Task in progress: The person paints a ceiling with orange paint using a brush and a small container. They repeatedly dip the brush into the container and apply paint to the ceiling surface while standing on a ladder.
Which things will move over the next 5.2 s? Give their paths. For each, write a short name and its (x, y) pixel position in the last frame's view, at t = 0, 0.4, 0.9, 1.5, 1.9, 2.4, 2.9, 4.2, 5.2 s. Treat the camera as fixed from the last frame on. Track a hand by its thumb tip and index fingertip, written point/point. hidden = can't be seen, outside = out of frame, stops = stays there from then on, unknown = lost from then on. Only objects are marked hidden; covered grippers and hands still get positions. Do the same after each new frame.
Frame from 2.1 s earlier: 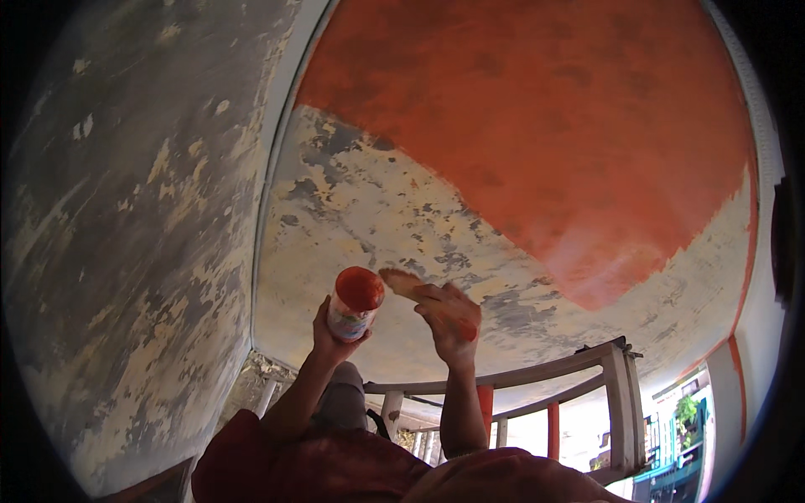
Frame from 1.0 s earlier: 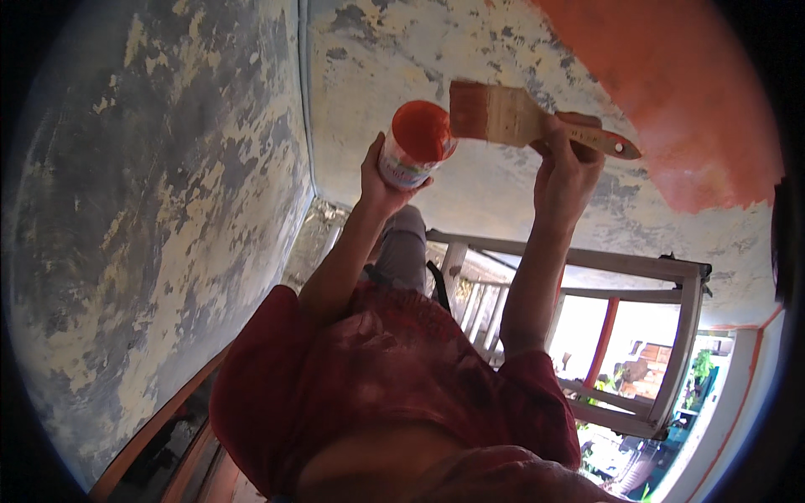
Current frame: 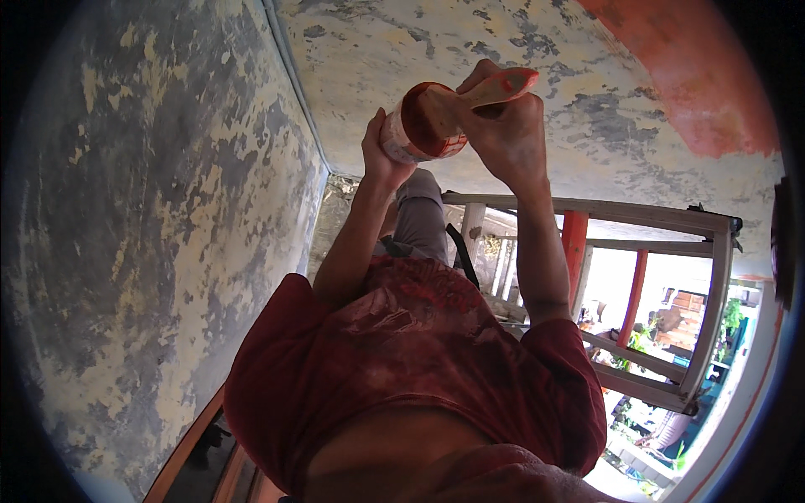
small plastic paint container: (419, 126) (417, 127) (415, 127) (402, 114) (402, 108) (398, 120) (350, 110) (303, 83) (282, 98)
wooden-handled paintbrush: (472, 101) (480, 98) (480, 88) (465, 109) (455, 111) (468, 90) (450, 64) outside outside
left hand: (378, 109)/(416, 98) (375, 110)/(411, 96) (371, 110)/(405, 95) (354, 105)/(392, 90) (353, 105)/(389, 90) (355, 115)/(387, 102) (315, 109)/(346, 94) (289, 79)/(320, 71) (274, 93)/(307, 85)
right hand: (448, 101)/(464, 98) (460, 96)/(473, 95) (483, 75)/(484, 76) (445, 106)/(431, 91) (434, 103)/(441, 95) (463, 86)/(471, 85) (473, 66)/(470, 63) outside outside

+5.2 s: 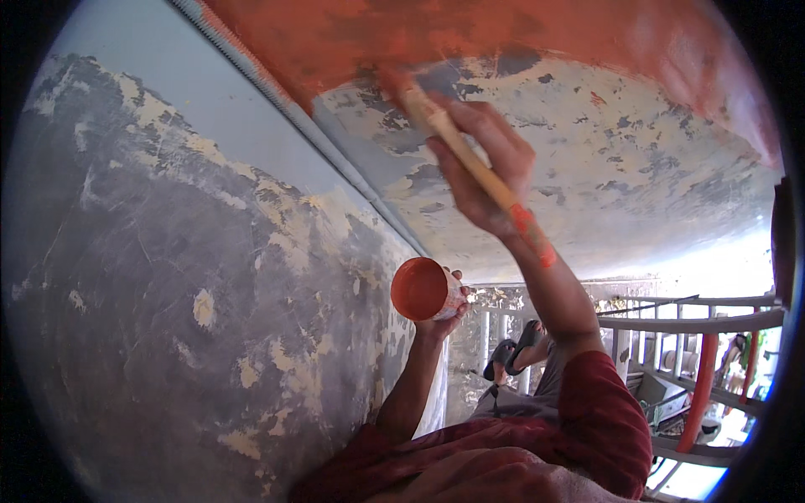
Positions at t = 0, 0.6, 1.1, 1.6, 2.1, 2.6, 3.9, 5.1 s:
small plastic paint container: (425, 290) (428, 293) (420, 295) (426, 295) (425, 298) (427, 294) (440, 298) (446, 295)
wooden-handled paintbrush: (463, 157) (633, 164) (681, 152) (564, 152) (723, 174) (369, 181) (392, 147) (388, 145)
right hand: (438, 144)/(440, 110) (622, 142)/(638, 131) (665, 135)/(669, 115) (562, 129)/(575, 105) (719, 154)/(720, 143) (376, 158)/(355, 124) (357, 135)/(361, 108) (358, 121)/(359, 93)

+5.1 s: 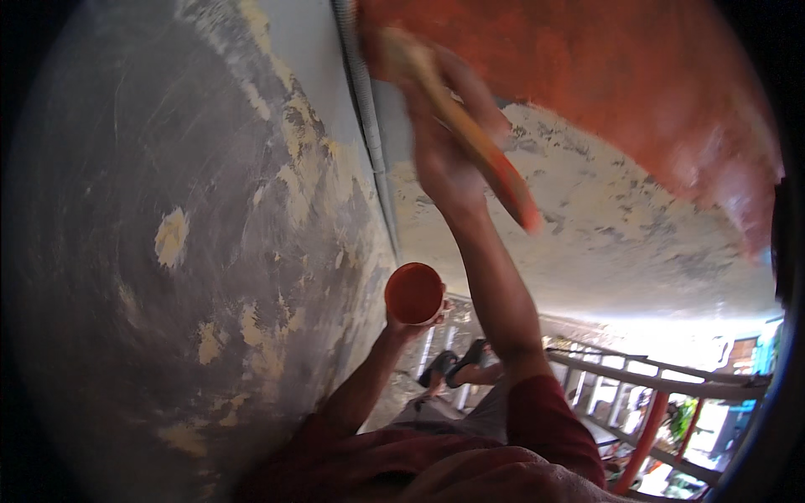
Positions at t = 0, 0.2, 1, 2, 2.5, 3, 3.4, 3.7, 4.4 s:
small plastic paint container: (415, 296) (404, 297) (394, 298) (396, 298) (398, 300) (434, 321) (427, 331) (432, 321) (442, 319)
wooden-handled paintbrush: (450, 116) (434, 123) (601, 217) (649, 216) (635, 196) (654, 231) (702, 254) (713, 277) (727, 289)
left hand: (392, 285)/(430, 274) (390, 287)/(425, 279) (386, 290)/(418, 282) (384, 293)/(418, 282) (396, 296)/(425, 290) (440, 311)/(466, 310) (435, 320)/(459, 318) (437, 314)/(459, 311) (451, 306)/(474, 306)
right hand: (428, 79)/(443, 51) (398, 90)/(407, 64) (587, 188)/(608, 180) (648, 183)/(663, 187) (619, 182)/(635, 159) (650, 217)/(667, 206) (700, 243)/(704, 229) (709, 253)/(716, 251) (725, 273)/(731, 270)

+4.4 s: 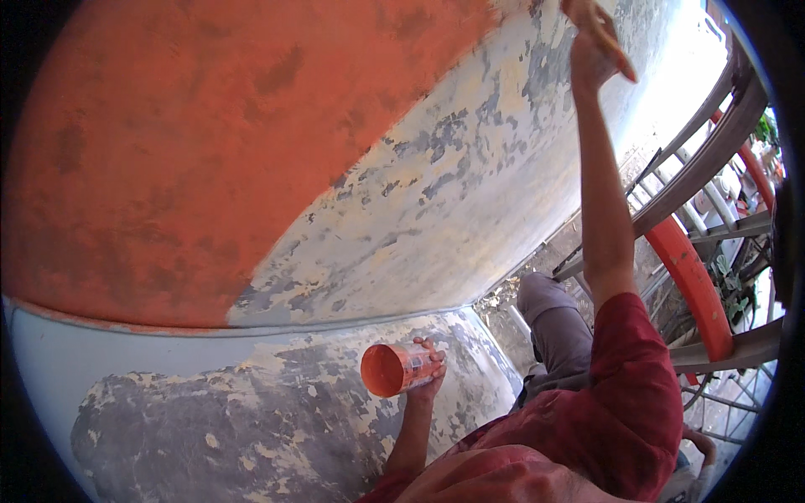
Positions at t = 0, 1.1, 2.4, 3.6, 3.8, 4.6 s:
small plastic paint container: (399, 368) (410, 387) (432, 387) (387, 348) (388, 342) (406, 335)
wooden-handled paintbrush: (599, 30) (325, 273) (537, 68) (257, 300) (232, 342) (237, 335)
left hand: (399, 355)/(414, 340) (407, 382)/(421, 359) (422, 390)/(436, 366) (376, 354)/(387, 331) (376, 348)/(387, 325) (388, 341)/(402, 320)
right hand: (574, 26)/(575, 12) (327, 253)/(298, 238) (504, 55)/(507, 39) (254, 290)/(233, 280) (228, 334)/(198, 329) (229, 321)/(210, 308)

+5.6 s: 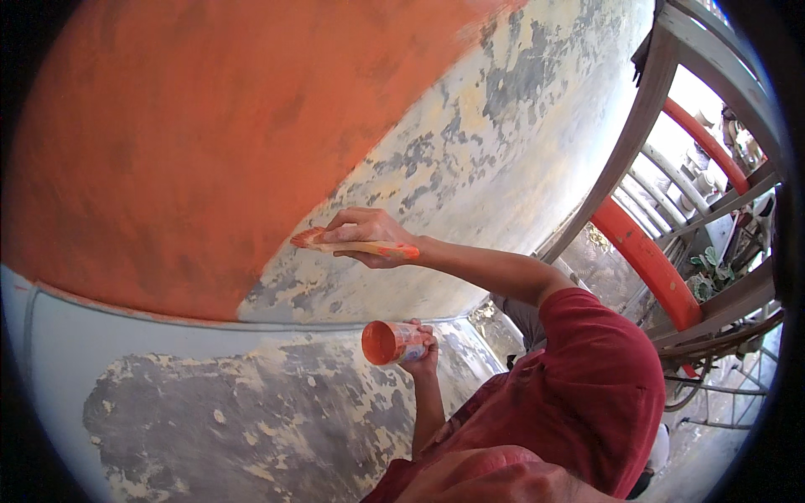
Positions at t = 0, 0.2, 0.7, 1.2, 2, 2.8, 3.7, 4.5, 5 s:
small plastic paint container: (392, 342) (397, 349) (415, 329) (446, 295) (462, 302) (456, 331) (456, 330) (453, 349) (466, 332)
wooden-handled paintbrush: (355, 246) (434, 109) (495, 140) (551, 135) (526, 158) (524, 164) (540, 144) (590, 152) (584, 163)
left hand: (389, 344)/(401, 324) (393, 347)/(403, 324) (407, 332)/(421, 308) (432, 305)/(450, 278) (453, 317)/(467, 285) (451, 343)/(463, 310) (451, 349)/(460, 315) (450, 351)/(460, 322) (463, 327)/(478, 304)
right hand: (346, 234)/(330, 227) (425, 112)/(416, 100) (480, 131)/(479, 115) (541, 127)/(535, 111) (516, 151)/(507, 137) (520, 153)/(503, 145) (531, 138)/(522, 124) (536, 128)/(525, 115) (513, 172)/(508, 163)

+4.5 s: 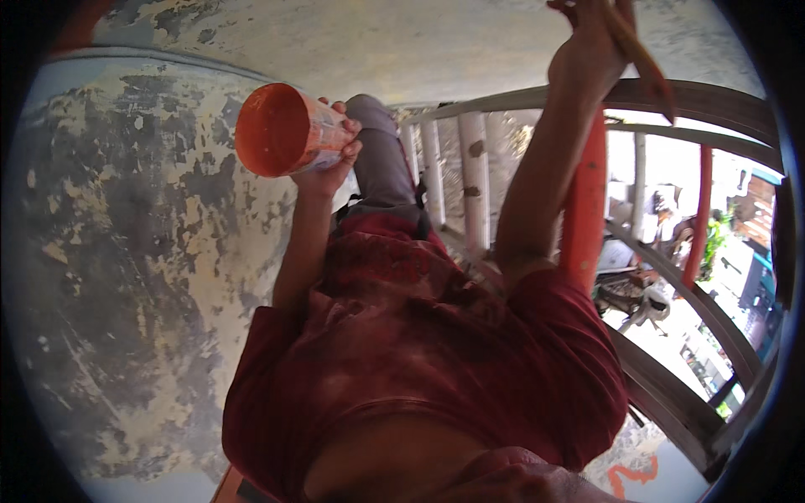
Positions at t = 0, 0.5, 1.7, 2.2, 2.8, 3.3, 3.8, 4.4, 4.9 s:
small plastic paint container: (293, 131) (321, 118) (292, 97) (330, 64) (382, 37) (373, 33) (379, 56) (343, 70) (330, 100)
wooden-handled paintbrush: (631, 48) (615, 46) (547, 47) (464, 55) (498, 55) (475, 58) (461, 91) (454, 60) (454, 54)
left hand: (289, 132)/(320, 103) (321, 112)/(355, 95) (297, 88)/(328, 71) (325, 53)/(360, 46) (384, 31)/(411, 29) (369, 26)/(403, 30) (365, 52)/(397, 49) (332, 71)/(358, 64) (317, 105)/(341, 92)
right hand: outside outside outside (448, 45)/(458, 24) (482, 37)/(505, 29) (466, 43)/(474, 29) (482, 87)/(481, 87) (472, 72)/(476, 68) (472, 71)/(477, 66)

